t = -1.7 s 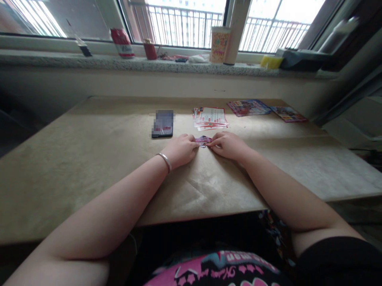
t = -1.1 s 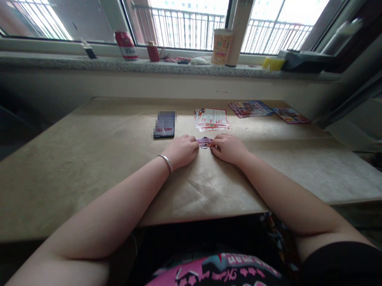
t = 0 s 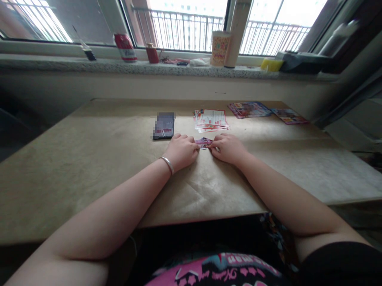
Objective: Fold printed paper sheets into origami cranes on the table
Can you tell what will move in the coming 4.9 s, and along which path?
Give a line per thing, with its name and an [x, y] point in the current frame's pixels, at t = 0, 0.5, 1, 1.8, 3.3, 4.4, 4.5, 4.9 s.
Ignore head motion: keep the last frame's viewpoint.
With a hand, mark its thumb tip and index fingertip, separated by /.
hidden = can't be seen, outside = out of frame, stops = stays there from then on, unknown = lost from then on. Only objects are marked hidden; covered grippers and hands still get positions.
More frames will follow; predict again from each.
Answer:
left hand: [197, 150]/[197, 151] [197, 150]/[195, 151] [201, 152]/[204, 151] [204, 154]/[197, 145] [200, 151]/[197, 153] stops
right hand: [211, 148]/[209, 148] [212, 148]/[210, 150] [212, 148]/[211, 149] [211, 147]/[205, 144] [203, 153]/[203, 152] [204, 152]/[206, 152] stops

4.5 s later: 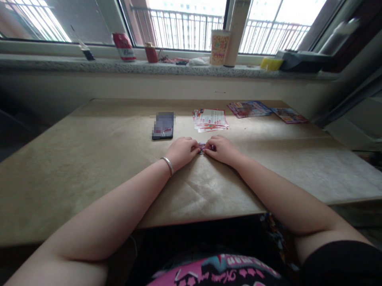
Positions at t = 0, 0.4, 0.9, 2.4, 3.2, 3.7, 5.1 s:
left hand: [199, 149]/[196, 152] [199, 150]/[197, 150] [198, 149]/[199, 151] [199, 149]/[198, 150] [195, 152]/[198, 151] [195, 150]/[198, 151] [189, 150]/[192, 153]

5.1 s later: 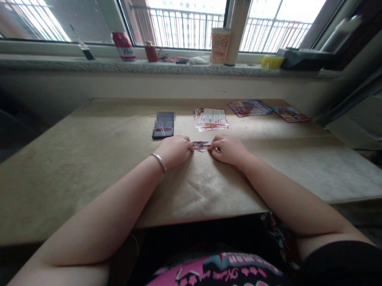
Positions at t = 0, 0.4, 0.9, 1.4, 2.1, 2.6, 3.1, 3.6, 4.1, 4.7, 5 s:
left hand: [190, 149]/[193, 152] [195, 153]/[199, 151] [195, 153]/[198, 153] [194, 152]/[192, 154] [195, 149]/[197, 147] [197, 150]/[200, 138] [199, 148]/[202, 147] [200, 151]/[202, 149] [199, 151]/[198, 151] [199, 151]/[200, 152] [199, 151]/[197, 152]
right hand: [212, 150]/[208, 151] [211, 151]/[209, 151] [210, 151]/[207, 151] [212, 151]/[209, 151] [210, 146]/[210, 143] [209, 147]/[209, 143] [208, 147]/[207, 146] [209, 150]/[207, 149] [207, 149]/[206, 150] stops

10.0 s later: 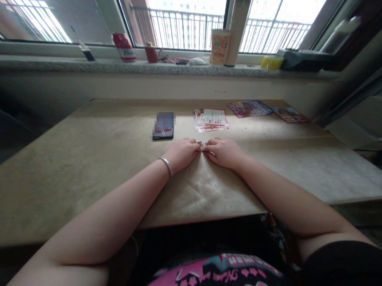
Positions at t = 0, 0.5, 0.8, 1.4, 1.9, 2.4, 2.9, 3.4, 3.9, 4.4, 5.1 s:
right hand: [208, 153]/[202, 151] [208, 153]/[203, 153] [207, 154]/[202, 152] [208, 153]/[201, 151] [210, 149]/[206, 148] [210, 149]/[207, 148] [211, 147]/[205, 143] [210, 148]/[204, 147] [209, 151]/[202, 150] [208, 150]/[203, 149] [203, 153]/[204, 153]

